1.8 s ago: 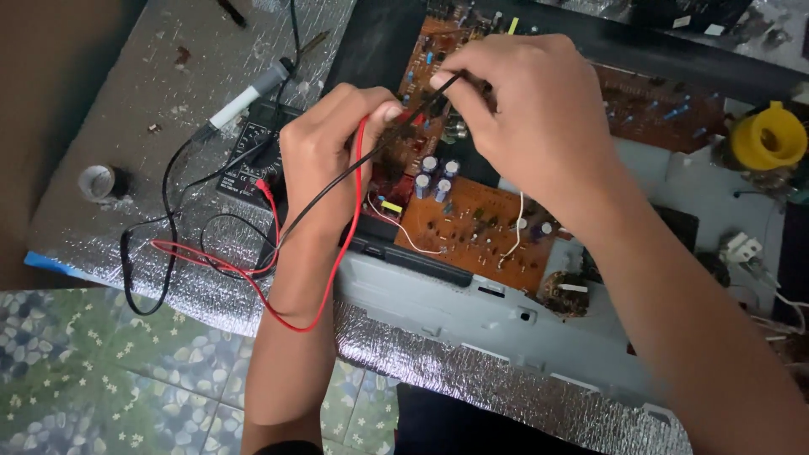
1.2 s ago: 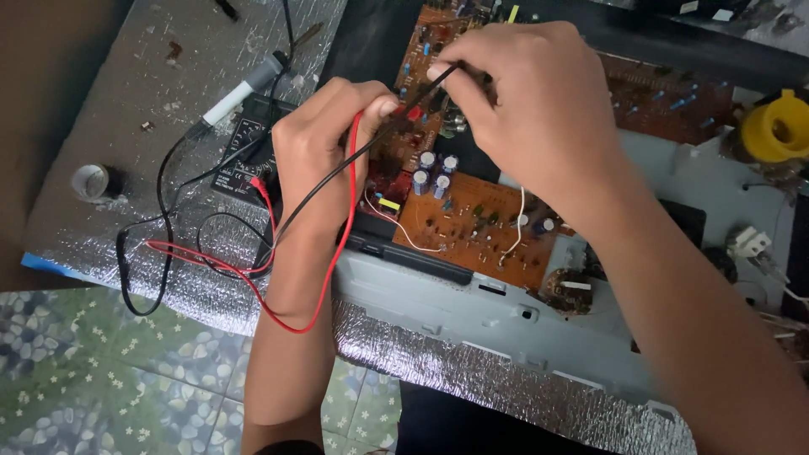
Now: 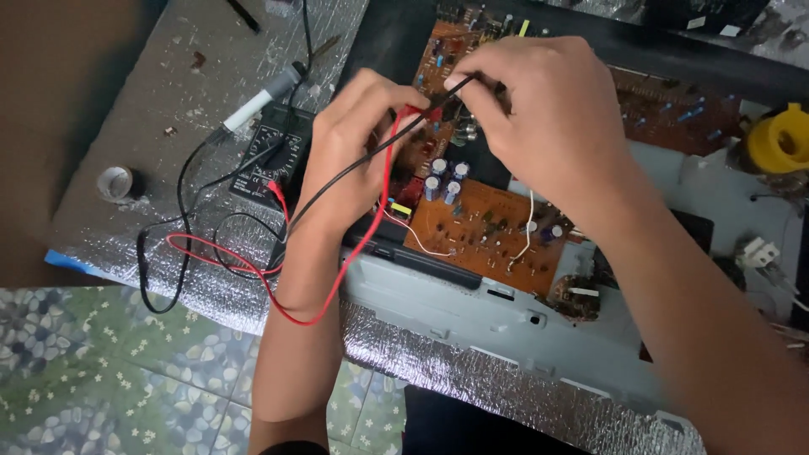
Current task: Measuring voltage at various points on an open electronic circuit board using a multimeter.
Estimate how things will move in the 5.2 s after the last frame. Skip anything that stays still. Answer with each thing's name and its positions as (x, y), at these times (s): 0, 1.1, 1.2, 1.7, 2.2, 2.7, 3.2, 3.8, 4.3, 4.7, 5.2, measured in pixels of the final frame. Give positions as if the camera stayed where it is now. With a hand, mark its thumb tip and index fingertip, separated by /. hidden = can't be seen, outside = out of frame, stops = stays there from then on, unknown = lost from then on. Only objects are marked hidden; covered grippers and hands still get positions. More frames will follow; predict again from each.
red multimeter probe with lead: (430, 114) (449, 107) (447, 109) (434, 99) (434, 99) (432, 98) (432, 99) (428, 100) (426, 103) (419, 80) (415, 82)
black multimeter probe with lead: (460, 100) (486, 87) (481, 90) (470, 89) (468, 92) (464, 90) (463, 91) (463, 96) (458, 96) (469, 63) (458, 74)
left hand: (417, 113)/(423, 108) (462, 77)/(458, 68) (456, 86)/(454, 68) (430, 80)/(436, 64) (432, 77)/(435, 63) (430, 77)/(433, 63) (430, 74)/(432, 64) (425, 74)/(420, 73) (422, 77)/(419, 74) (418, 72)/(415, 63) (409, 71)/(406, 62)
right hand: (459, 74)/(456, 75) (474, 80)/(484, 94) (474, 85)/(477, 86) (475, 79)/(479, 82) (475, 77)/(477, 76) (473, 76)/(477, 83) (471, 76)/(479, 83) (467, 85)/(494, 101) (458, 88)/(484, 99) (475, 49)/(470, 44) (458, 63)/(450, 54)

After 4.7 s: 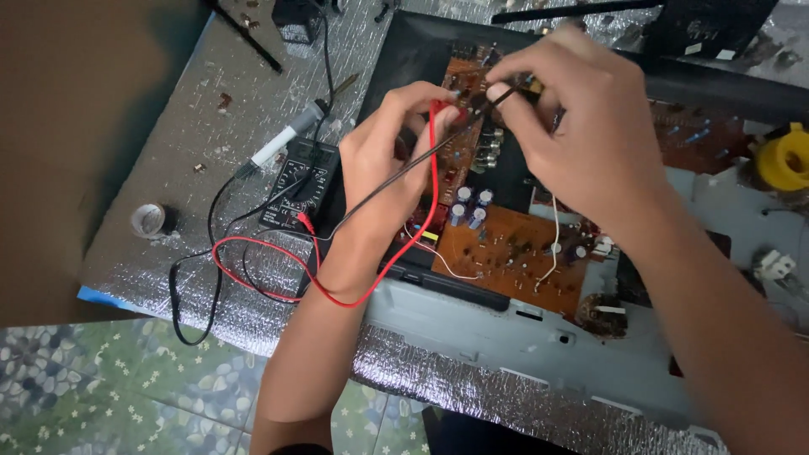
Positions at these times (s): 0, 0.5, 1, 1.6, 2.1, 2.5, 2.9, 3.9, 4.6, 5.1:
red multimeter probe with lead: (453, 119) (446, 119) (445, 119) (448, 120) (450, 122) (448, 120) (449, 122) (436, 87) (386, 95) (400, 112)
black multimeter probe with lead: (496, 101) (482, 109) (478, 106) (479, 108) (480, 110) (478, 108) (479, 109) (560, 70) (639, 208) (610, 299)
left hand: (452, 112)/(449, 104) (440, 110)/(438, 102) (440, 109)/(440, 102) (439, 111)/(443, 101) (439, 113)/(443, 102) (438, 110)/(444, 99) (439, 110)/(443, 102) (436, 108)/(437, 97) (384, 101)/(403, 82) (431, 136)/(424, 133)
right hand: (501, 89)/(495, 84) (483, 100)/(473, 92) (486, 95)/(480, 92) (484, 98)/(479, 92) (484, 98)/(481, 90) (483, 98)/(479, 92) (482, 97)/(479, 92) (540, 65)/(530, 57) (618, 290)/(605, 231) (545, 383)/(574, 350)

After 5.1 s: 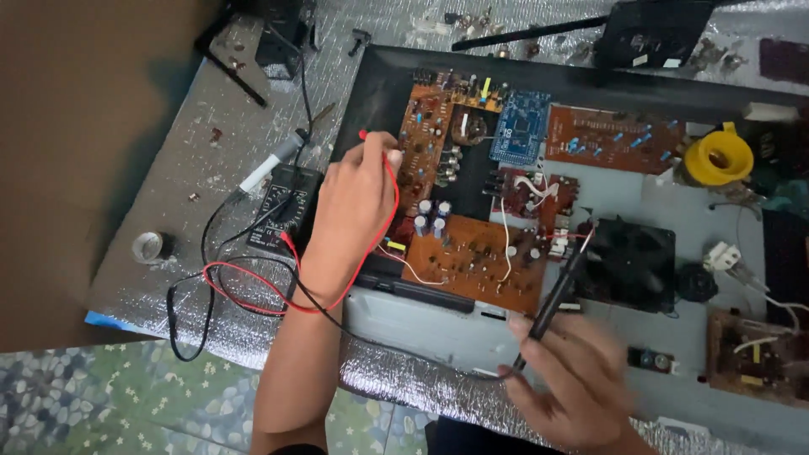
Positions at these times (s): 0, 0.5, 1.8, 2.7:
black multimeter probe with lead: (557, 293) (565, 301) (576, 308) (579, 308)
right hand: (506, 375)/(526, 341) (500, 376)/(530, 334) (514, 375)/(541, 335) (518, 373)/(546, 334)

